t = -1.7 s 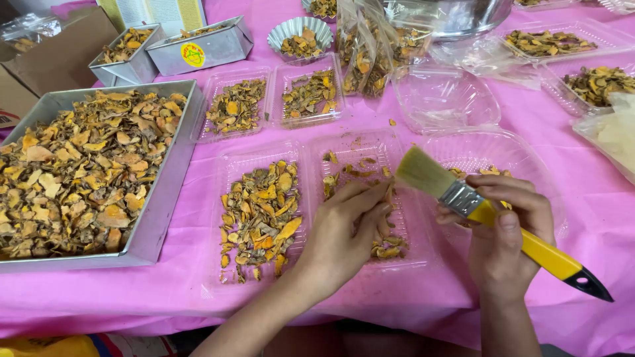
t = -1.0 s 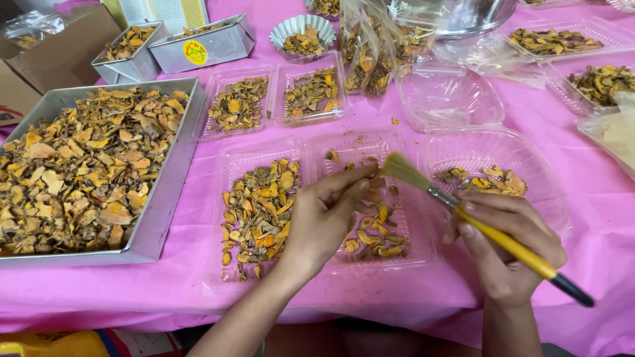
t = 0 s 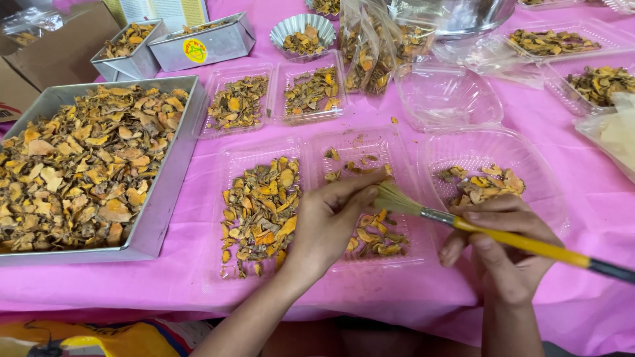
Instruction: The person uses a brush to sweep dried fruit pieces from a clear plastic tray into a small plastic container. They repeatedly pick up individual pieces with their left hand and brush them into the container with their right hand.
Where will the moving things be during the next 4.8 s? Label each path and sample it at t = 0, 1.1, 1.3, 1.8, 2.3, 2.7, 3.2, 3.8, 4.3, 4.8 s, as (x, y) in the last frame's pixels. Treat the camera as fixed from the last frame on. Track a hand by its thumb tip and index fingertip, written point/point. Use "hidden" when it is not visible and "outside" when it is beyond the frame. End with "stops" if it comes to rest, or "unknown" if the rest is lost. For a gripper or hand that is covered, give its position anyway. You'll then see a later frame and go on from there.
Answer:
yellow-handled paintbrush: (484, 230) (571, 201) (619, 215) (526, 213) (498, 220) (476, 222) (485, 227) (507, 231) (492, 216) (486, 222)
dried yellow-brown slice: hidden hidden hidden hidden hidden (382, 178) (390, 191) (385, 195) stops
left hand: (375, 191)/(384, 173) (417, 170)/(432, 161) (499, 150)/(508, 160) (356, 207)/(356, 188) (345, 190)/(354, 187) (374, 192)/(384, 171) (381, 210)/(389, 177) (372, 200)/(370, 189) (384, 203)/(383, 193) (382, 208)/(380, 196)
right hand: (481, 237)/(473, 215) (590, 211)/(591, 213) outside (562, 205)/(529, 226) (526, 216)/(515, 208) (482, 222)/(474, 212) (493, 228)/(489, 213) (531, 241)/(524, 228) (497, 218)/(495, 203) (498, 232)/(487, 217)

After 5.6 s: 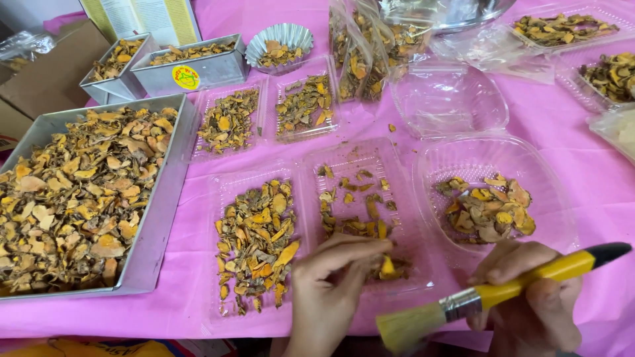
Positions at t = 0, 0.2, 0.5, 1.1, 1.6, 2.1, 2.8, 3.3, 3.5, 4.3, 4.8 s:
yellow-handled paintbrush: (501, 292) (512, 260) (612, 262) (572, 248) (556, 251) (611, 262) (499, 245) (489, 244) (478, 243) (599, 269) (513, 259)
dried yellow-brown slice: (388, 264) (392, 245) (437, 220) hidden hidden hidden hidden hidden hidden hidden hidden
left hand: (376, 255)/(388, 245) (383, 252)/(387, 241) (409, 219)/(432, 216) (283, 265)/(267, 230) (354, 236)/(356, 219) (328, 231)/(343, 219) (364, 231)/(364, 225) (354, 227)/(363, 220) (358, 225)/(368, 222) (367, 251)/(360, 237) (347, 229)/(359, 220)
right hand: (541, 282)/(497, 279) (559, 264)/(538, 251) (634, 277)/(595, 265) (595, 253)/(577, 249) (620, 268)/(576, 257) (631, 276)/(588, 274) (529, 266)/(525, 249) (513, 256)/(505, 239) (506, 248)/(505, 233) outside/(598, 270) (562, 277)/(553, 261)

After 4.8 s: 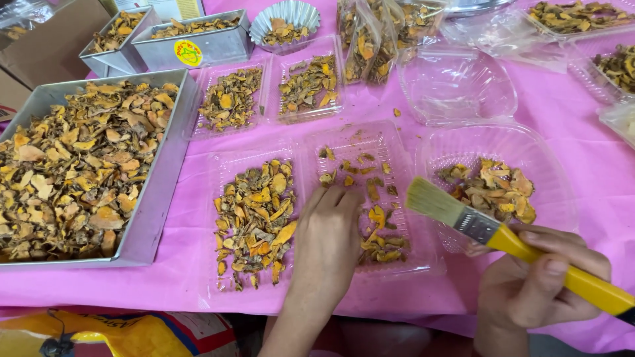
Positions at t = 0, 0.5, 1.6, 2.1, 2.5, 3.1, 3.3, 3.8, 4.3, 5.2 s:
yellow-handled paintbrush: (514, 244) (504, 251) (603, 264) (540, 242) (513, 241) (490, 256) (497, 250) (492, 242) (554, 231) (504, 228)
dried yellow-brown slice: hidden (375, 194) (462, 173) hidden hidden hidden hidden hidden hidden hidden
dried yellow-brown slice: hidden hidden hidden hidden hidden (391, 195) (396, 200) (383, 197) (381, 192) (398, 218)
left hand: (349, 211)/(361, 202) (362, 203)/(371, 199) (420, 186)/(447, 175) (354, 210)/(370, 202) (344, 213)/(362, 188) (381, 198)/(394, 186) (388, 202)/(395, 193) (376, 205)/(382, 199) (369, 200)/(376, 196) (379, 210)/(388, 203)
right hand: (562, 262)/(553, 247) (539, 262)/(530, 247) outside/(619, 267) (592, 266)/(578, 251) (551, 255)/(544, 243) (522, 274)/(514, 254) (530, 269)/(530, 249) (522, 259)/(514, 240) (609, 257)/(548, 227) (547, 241)/(518, 222)

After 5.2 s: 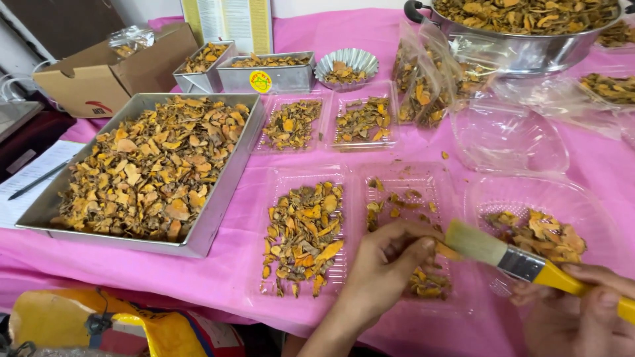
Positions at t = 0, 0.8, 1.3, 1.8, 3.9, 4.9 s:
yellow-handled paintbrush: (556, 278) (618, 248) (589, 291) (535, 283) (622, 270) (599, 300)
dried yellow-brown slice: hidden hidden hidden (422, 245) (535, 193) hidden
left hand: (429, 241)/(437, 235) (435, 219)/(468, 222) (369, 255)/(382, 257) (415, 240)/(418, 243) (522, 195)/(535, 195) (388, 249)/(377, 239)
right hand: (603, 295)/(570, 274) outside/(632, 316) (617, 292)/(590, 288) (563, 298)/(543, 281) (626, 302)/(611, 344) (623, 305)/(606, 295)

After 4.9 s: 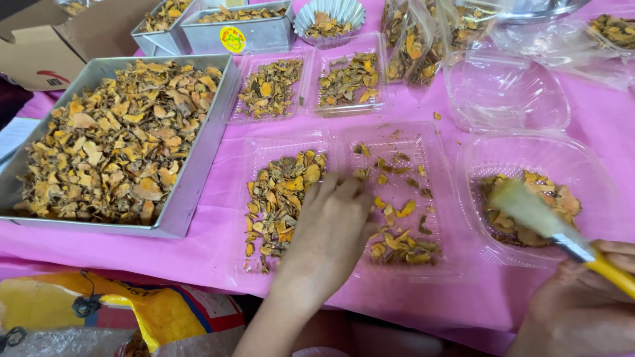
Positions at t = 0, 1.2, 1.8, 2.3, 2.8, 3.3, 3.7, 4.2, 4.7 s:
yellow-handled paintbrush: (603, 268) (552, 281) (578, 282) (600, 282) (527, 269) (517, 286) (629, 284) (610, 286) (520, 273)
dried yellow-brown slice: hidden hidden hidden hidden (411, 214) (422, 226) (488, 189) hidden hidden
left hand: (380, 224)/(369, 214) (426, 227)/(427, 221) (515, 187)/(524, 182) (352, 229)/(382, 217) (406, 219)/(406, 215) (405, 229)/(418, 222) (481, 196)/(481, 199) (380, 227)/(398, 212) (406, 218)/(417, 210)
right hand: (629, 273)/(611, 263) (563, 271)/(552, 289) unknown

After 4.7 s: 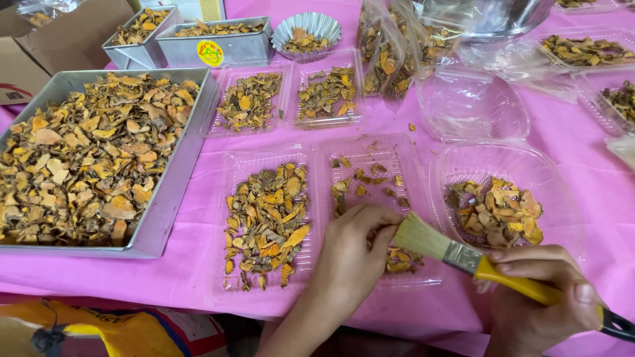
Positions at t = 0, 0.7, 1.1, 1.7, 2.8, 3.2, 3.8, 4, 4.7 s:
yellow-handled paintbrush: (498, 275) (510, 273) (509, 268) (491, 261) (598, 258) (548, 255) (503, 268) (507, 272) (518, 266)
dried yellow-brown slice: hidden hidden hidden hidden hidden hidden (401, 212) (405, 214) (404, 228)
left hand: (390, 227)/(400, 219) (395, 230)/(406, 217) (402, 244)/(413, 226) (395, 235)/(415, 224) (385, 209)/(401, 206) (365, 248)/(366, 252) (388, 232)/(405, 209) (390, 236)/(407, 207) (403, 245)/(410, 221)
right hand: (587, 288)/(508, 273) (615, 290)/(517, 273) (613, 297)/(517, 269) (582, 266)/(495, 259) outside/(604, 258) (626, 310)/(563, 259) (571, 283)/(507, 272) (587, 288)/(517, 273) (595, 274)/(521, 268)

